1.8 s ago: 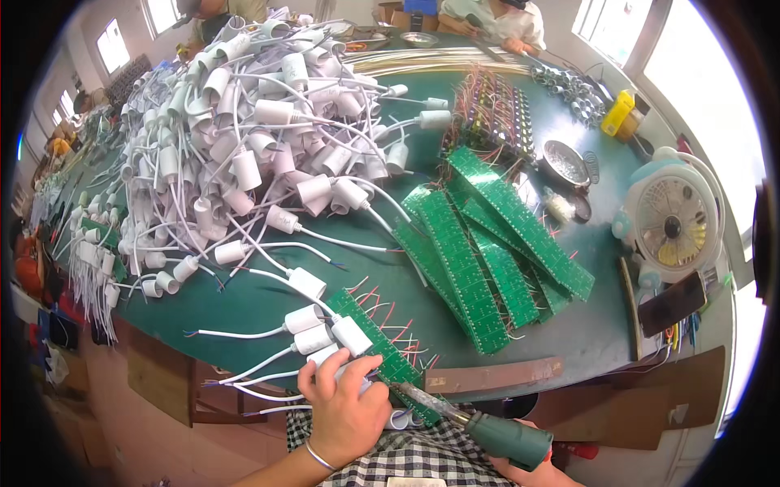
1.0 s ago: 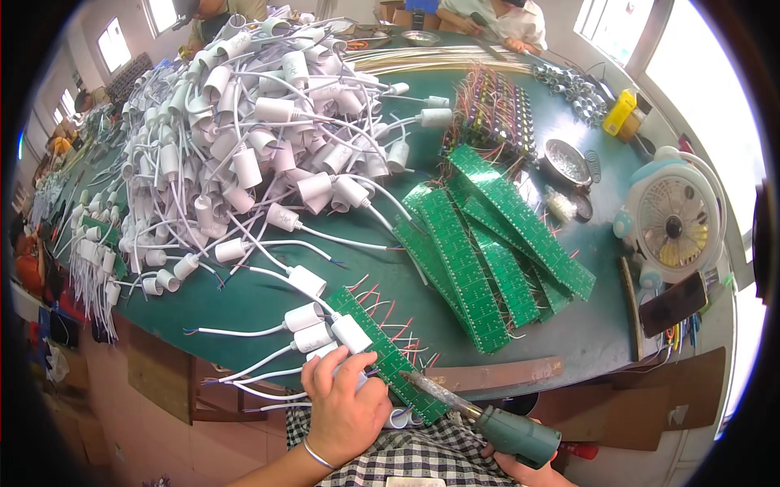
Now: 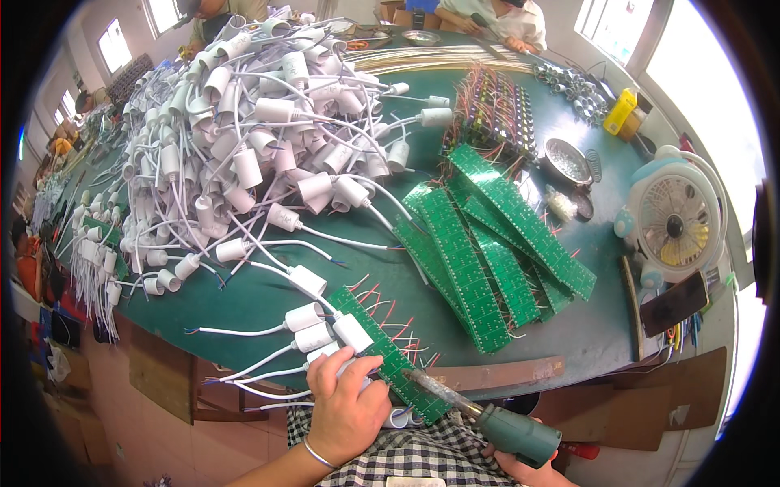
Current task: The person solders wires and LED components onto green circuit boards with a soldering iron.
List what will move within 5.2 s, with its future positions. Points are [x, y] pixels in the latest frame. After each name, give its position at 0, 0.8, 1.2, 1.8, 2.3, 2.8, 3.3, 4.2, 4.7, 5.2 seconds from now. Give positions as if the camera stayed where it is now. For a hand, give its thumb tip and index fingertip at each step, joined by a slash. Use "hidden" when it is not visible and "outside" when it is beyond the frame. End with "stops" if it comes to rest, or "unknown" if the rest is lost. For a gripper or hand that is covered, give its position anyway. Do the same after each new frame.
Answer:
green soldering gun: [507, 431] [508, 429] [503, 429] [498, 430] [513, 427] [529, 412] [535, 393] [544, 357] [547, 392] [528, 422]
white lamp socket with cord: [169, 280] [169, 280] [169, 280] [169, 280] [169, 280] [169, 280] [169, 280] hidden hidden [362, 445]
left hand: [378, 397]/[377, 394] [381, 394]/[380, 388] [377, 392]/[376, 388] [380, 390]/[380, 385] [379, 390]/[379, 384] [339, 404]/[347, 388] [261, 296]/[268, 259] [202, 304]/[197, 283] [367, 430]/[365, 424] [362, 444]/[363, 439]
right hand: [484, 452]/[495, 423] [486, 452]/[495, 426] [483, 452]/[494, 426] [483, 455]/[499, 420] [490, 447]/[501, 420] [504, 436]/[508, 414] unknown

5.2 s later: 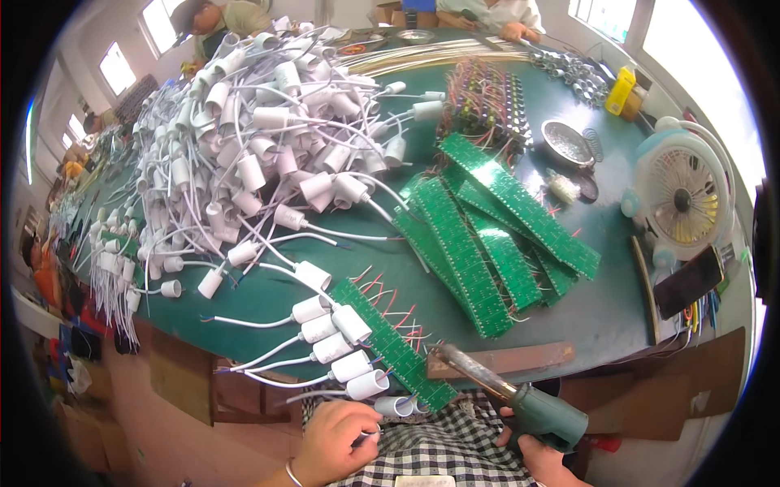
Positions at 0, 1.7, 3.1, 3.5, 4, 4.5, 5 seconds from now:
green soldering gun: [537, 412] [518, 433] [519, 431] [519, 431] [518, 433] [509, 437] [513, 439]
white lamp socket with cord: [366, 435] [400, 402] stops
left hand: [366, 435]/[366, 429] [388, 389]/[381, 393] [387, 388]/[383, 391] [387, 391]/[384, 387] [385, 391]/[388, 383] stops
right hand: [518, 439]/[514, 408] [493, 453]/[503, 422] [497, 449]/[511, 419] [496, 450]/[507, 420] [498, 450]/[507, 419] [493, 454]/[497, 424] [492, 449]/[498, 424]

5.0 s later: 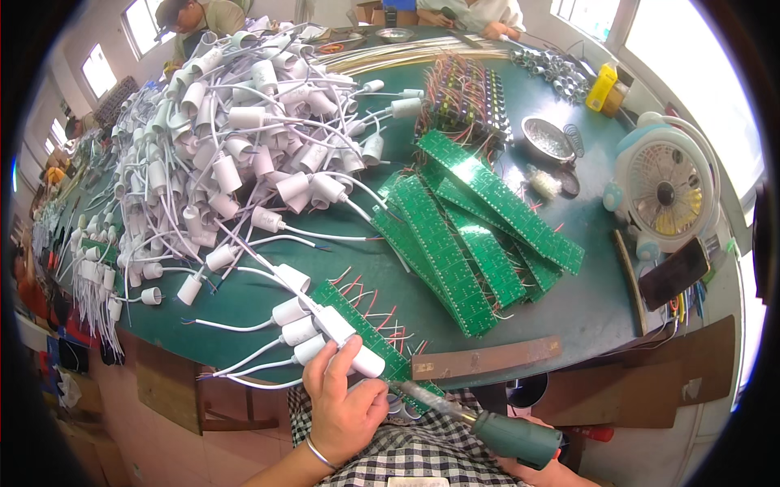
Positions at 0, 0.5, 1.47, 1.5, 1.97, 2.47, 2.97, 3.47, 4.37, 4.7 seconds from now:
green soldering gun: [506, 436] [531, 415] [530, 353] [529, 352] [546, 343] [593, 348] [579, 340] [559, 339] [538, 359] [520, 364]
green circuit board with white sockets attached: [372, 345] [372, 345] [374, 346] [373, 346] [361, 368] [157, 308] [49, 255] [102, 266] [93, 254] [95, 244]
white lamp socket with cord: [391, 403] [390, 403] [393, 405] [392, 405] [335, 411] hidden hidden hidden hidden hidden
left hand: [376, 395]/[380, 388] [374, 395]/[378, 390] [377, 397]/[378, 392] [378, 398]/[378, 392] [348, 415]/[345, 414] [146, 345]/[130, 355] [31, 257]/[27, 242] [116, 274]/[105, 261] [63, 261]/[61, 259] [106, 239]/[94, 220]
right hand: [485, 447]/[490, 422] [513, 440]/[502, 413] [526, 392]/[501, 335] [527, 392]/[501, 334] [537, 383]/[519, 318] [584, 389]/[561, 329] [565, 385]/[543, 324] [538, 380]/[523, 332] [517, 383]/[515, 348] [496, 399]/[489, 359]

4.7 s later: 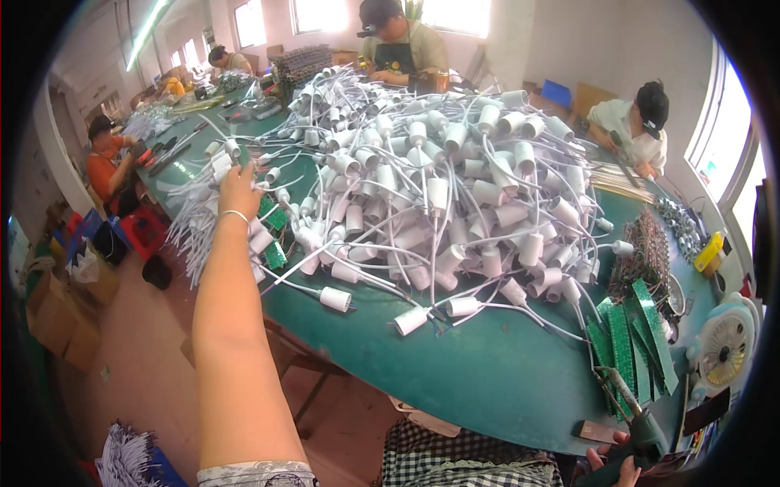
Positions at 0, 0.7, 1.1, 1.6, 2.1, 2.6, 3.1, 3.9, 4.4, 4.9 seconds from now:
green soldering gun: [643, 435] [679, 429] [677, 452] [668, 445] [667, 440] [667, 444] [662, 434] [654, 432] [619, 435] [605, 422]
green circuit board with red wires: [622, 359] [622, 359] [618, 365] [617, 370] [542, 407] [558, 398] stops
flat rusty metal bar: [603, 433] [603, 433] [603, 433] [603, 433] [603, 433] [621, 435] [595, 422] [593, 414] stops
white lamp socket with cord: [412, 320] [412, 320] [412, 320] [412, 320] [412, 320] [412, 320] [412, 320] [350, 289] [521, 379] [522, 363]
left hand: [254, 190]/[248, 162] [486, 325]/[501, 315] [610, 364]/[624, 364] [593, 365]/[612, 363] [515, 428]/[533, 419] [576, 441]/[599, 418] [554, 432]/[573, 419] [349, 294]/[336, 278] [523, 382]/[525, 372] [524, 366]/[525, 361]
right hand: [629, 453]/[621, 434] [666, 441]/[664, 421] [666, 462]/[667, 443] [657, 455]/[657, 435] [655, 451]/[654, 431] [657, 455]/[656, 435] [652, 447]/[641, 427] [644, 449]/[638, 424] [609, 452]/[595, 438] [595, 439]/[594, 425]

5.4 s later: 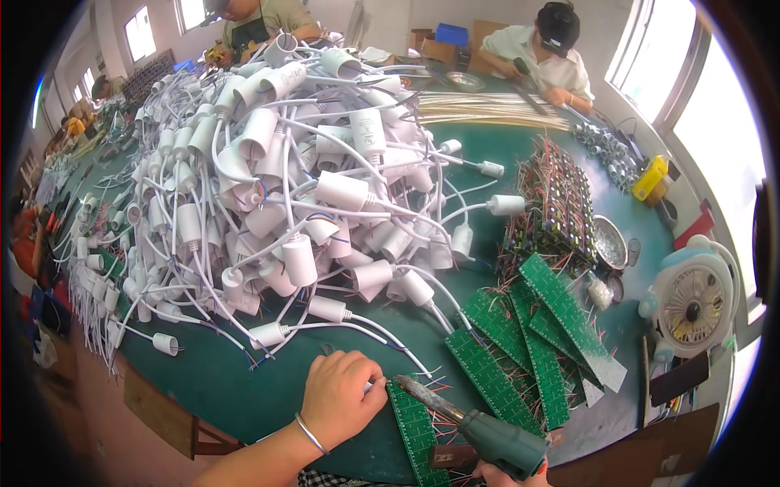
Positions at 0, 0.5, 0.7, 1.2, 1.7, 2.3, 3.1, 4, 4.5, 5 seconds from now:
green soldering gun: [492, 440] [488, 441] [506, 440] [503, 440] [491, 442] [509, 439] [493, 443] [485, 445] [512, 440] [548, 444]
right hand: [483, 462]/[483, 448] [478, 464]/[479, 443] [485, 461]/[486, 446] [486, 461]/[485, 441] [479, 465]/[482, 441] [492, 464]/[488, 443] [479, 467]/[483, 447] [474, 468]/[479, 448] [493, 463]/[493, 451] [519, 472]/[519, 464]

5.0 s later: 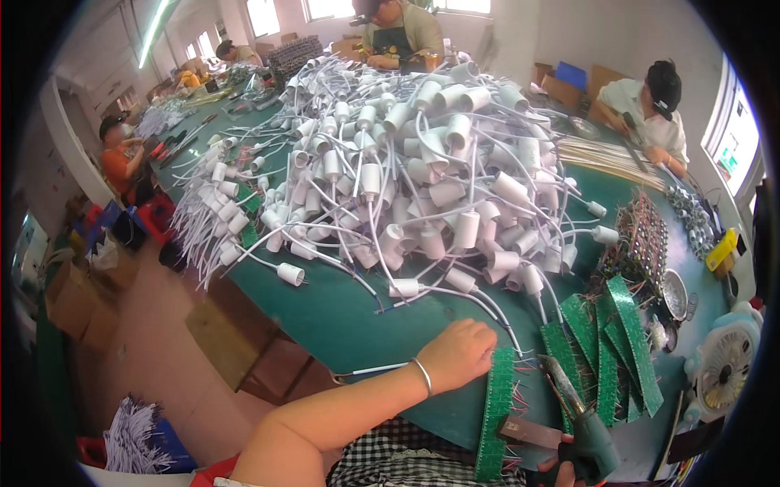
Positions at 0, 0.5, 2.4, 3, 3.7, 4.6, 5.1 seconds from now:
green soldering gun: [590, 438] [592, 440] [537, 441] [538, 442] [538, 442] [536, 439] [532, 439]
white lamp socket with cord: [290, 274] [290, 274] [468, 351] [468, 352] [469, 352] [457, 348] [457, 349]
left hand: [484, 353]/[483, 348] [388, 315]/[390, 302] [468, 367]/[475, 364] stops
right hand: [560, 460]/[561, 455] [561, 462]/[566, 453] [523, 456]/[535, 437] [521, 456]/[540, 435] stops

